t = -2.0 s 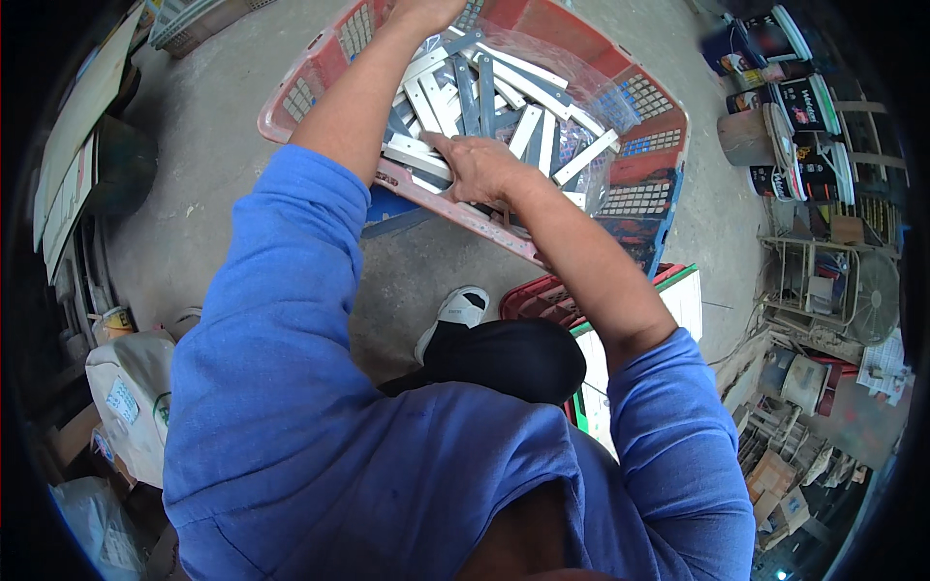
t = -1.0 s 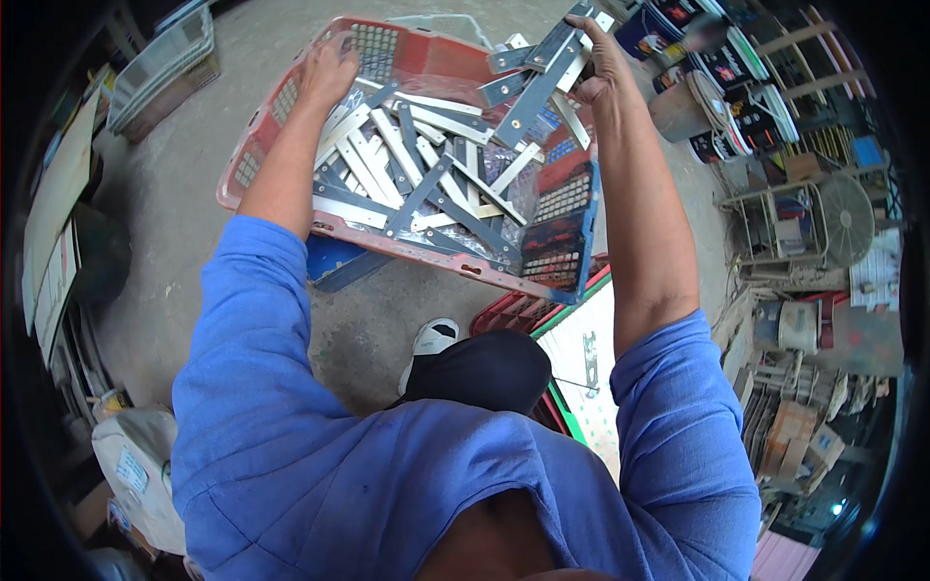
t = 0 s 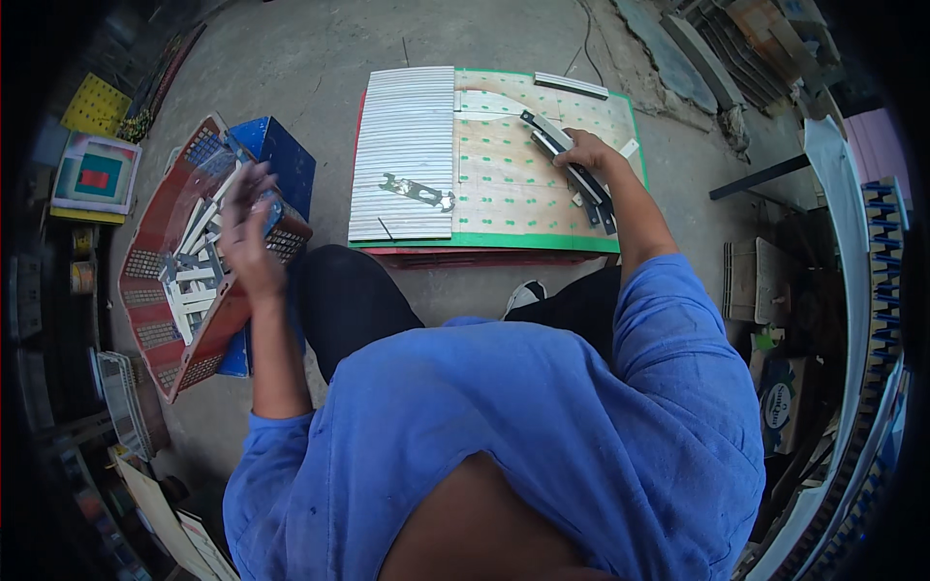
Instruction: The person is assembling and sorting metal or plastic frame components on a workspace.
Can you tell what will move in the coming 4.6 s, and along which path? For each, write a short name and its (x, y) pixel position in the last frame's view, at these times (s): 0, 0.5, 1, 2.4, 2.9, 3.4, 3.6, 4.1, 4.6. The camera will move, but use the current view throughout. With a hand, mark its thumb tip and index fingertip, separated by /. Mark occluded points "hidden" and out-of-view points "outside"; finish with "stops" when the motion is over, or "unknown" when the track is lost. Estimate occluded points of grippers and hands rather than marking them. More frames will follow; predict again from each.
bunch of white and grey metal strips: (573, 167) (560, 164) (563, 170) (555, 191) (541, 187) (538, 190) (540, 194) (529, 198) (522, 205)
left hand: (258, 203)/(247, 167) (474, 212)/(482, 194) (482, 227)/(485, 215) (492, 242)/(491, 226) (492, 246)/(493, 230) (495, 244)/(496, 222) (495, 244)/(497, 222) unknown
right hand: (556, 163)/(556, 138) (562, 176)/(569, 167) (536, 191)/(543, 178) (547, 202)/(548, 191) (575, 162)/(579, 148) (537, 195)/(537, 192) (555, 168)/(561, 165) (548, 188)/(550, 178) (530, 202)/(537, 192)

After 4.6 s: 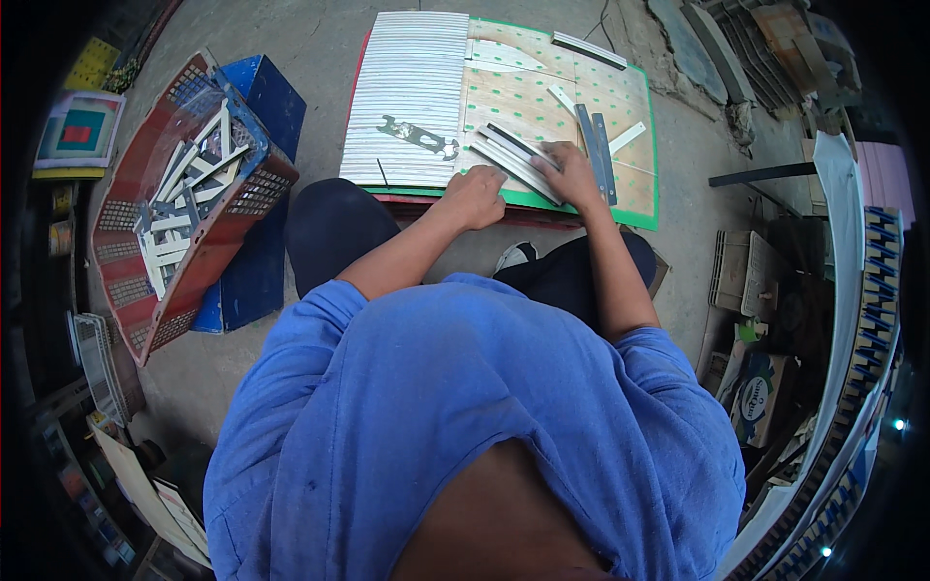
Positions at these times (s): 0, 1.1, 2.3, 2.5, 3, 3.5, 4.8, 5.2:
right hand: (538, 161)/(546, 151) (590, 159)/(609, 157) (535, 148)/(544, 135) (534, 150)/(542, 134) (575, 142)/(571, 129) (554, 132)/(553, 121) (564, 134)/(567, 121) (568, 144)/(568, 134)

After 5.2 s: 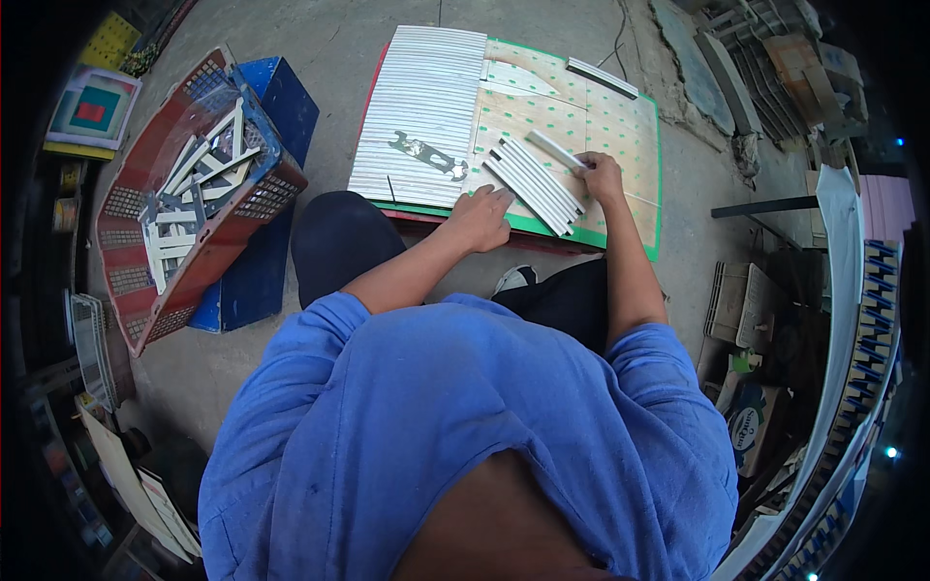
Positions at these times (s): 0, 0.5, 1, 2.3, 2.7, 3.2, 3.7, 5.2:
bunch of white and grey metal strips: (533, 184) (533, 184) (527, 176) (593, 142) (603, 99) stops
left hand: (502, 223)/(507, 197) (503, 222)/(510, 195) (504, 221)/(510, 194) (549, 155)/(560, 108) (564, 108)/(570, 67) (574, 68)/(547, 39) (581, 62)/(555, 43) (570, 75)/(550, 53)
right hand: (576, 171)/(576, 161) (575, 170)/(578, 161) (532, 211)/(543, 152) (601, 174)/(623, 134) (612, 129)/(635, 100) (647, 94)/(644, 92) (655, 94)/(643, 90) (621, 133)/(643, 108)

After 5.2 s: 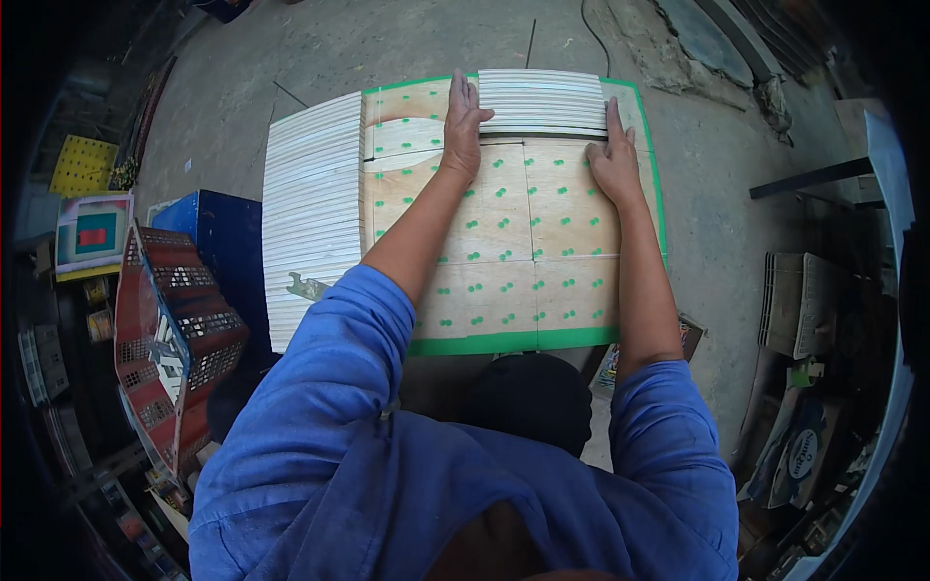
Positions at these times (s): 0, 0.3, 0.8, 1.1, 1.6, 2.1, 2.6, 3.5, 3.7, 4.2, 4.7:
bunch of white and grey metal strips: hidden hidden hidden hidden hidden hidden (198, 317) (227, 286) (217, 289) (218, 284) (185, 288)
left hand: (480, 100)/(456, 73) (492, 112)/(456, 82) (488, 138)/(473, 104) (494, 134)/(465, 94) (300, 315)/(314, 194) (155, 358)/(158, 356) (178, 370)/(181, 369) (167, 376)/(167, 367) stops
right hand: (591, 148)/(615, 99) (593, 144)/(623, 106) (595, 139)/(608, 111) (596, 137)/(624, 105) (619, 187)/(644, 151) (497, 34)/outside (208, 354)/(176, 313) (209, 306)/(206, 260) (205, 307)/(193, 274) (209, 301)/(198, 271) (163, 298)/(168, 286)

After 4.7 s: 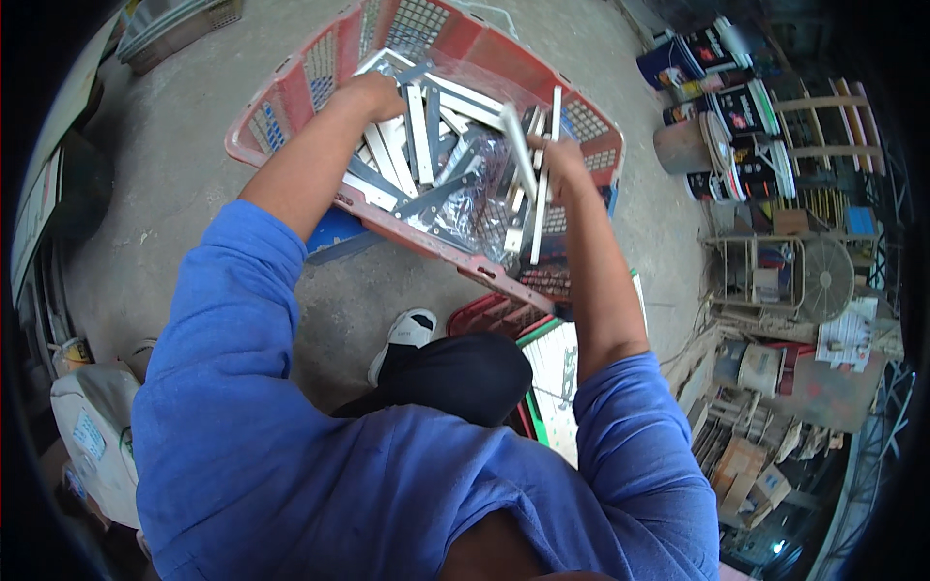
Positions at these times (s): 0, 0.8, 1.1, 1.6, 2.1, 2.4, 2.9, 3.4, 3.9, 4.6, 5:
bunch of white and grey metal strips: (530, 177) (623, 433) (591, 428) (596, 435) (602, 432) (600, 433) (599, 435) (601, 434) (597, 435) (593, 428) (588, 435)
left hand: (398, 101)/(387, 93) (453, 51)/(476, 19) (643, 372)/(686, 348) (554, 452)/(565, 444) (536, 434)/(545, 429) (539, 433)/(548, 431) (538, 434)/(547, 428) (540, 433)/(551, 431) (534, 441)/(552, 434) (530, 436)/(563, 427) (531, 437)/(565, 428)
right hand: (526, 141)/(531, 143) (630, 418)/(641, 417) (593, 419)/(617, 415) (576, 449)/(576, 440) (584, 450)/(594, 449) (592, 468)/(597, 463) (560, 449)/(570, 440) (605, 439)/(614, 428) (566, 454)/(570, 446) (605, 430)/(618, 434) (595, 444)/(600, 444)

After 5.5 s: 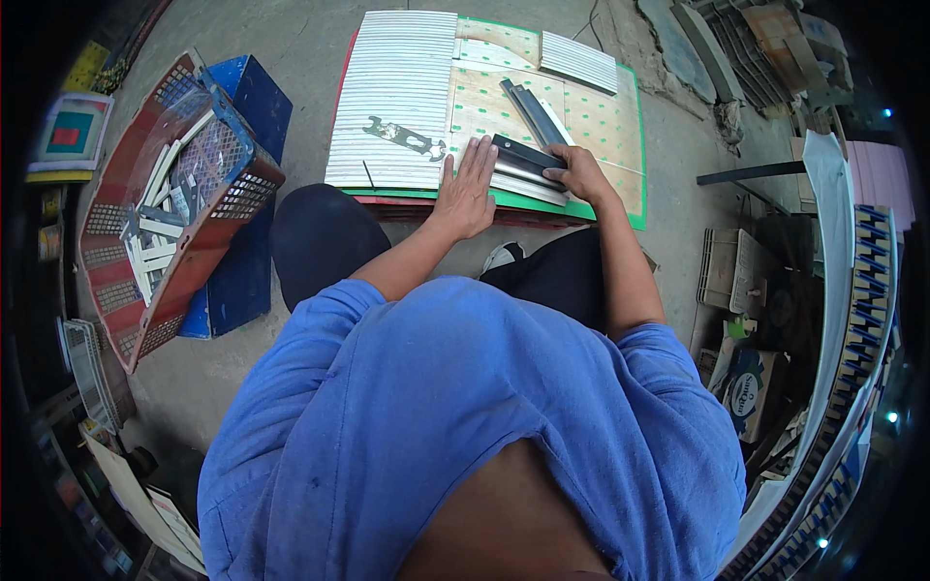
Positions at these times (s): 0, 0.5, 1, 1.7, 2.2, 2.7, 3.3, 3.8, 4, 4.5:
bunch of white and grey metal strips: (532, 160) (527, 164) (520, 170) (530, 164) (524, 168) (523, 168) (522, 173) (525, 173) (515, 169) (560, 114)
right hand: (546, 175)/(545, 154) (547, 160)/(544, 148) (522, 189)/(518, 155) (554, 151)/(560, 134) (540, 166)/(538, 154) (538, 157)/(539, 145) (538, 155)/(538, 147) (537, 148)/(535, 136) (513, 180)/(517, 140) (572, 145)/(570, 101)

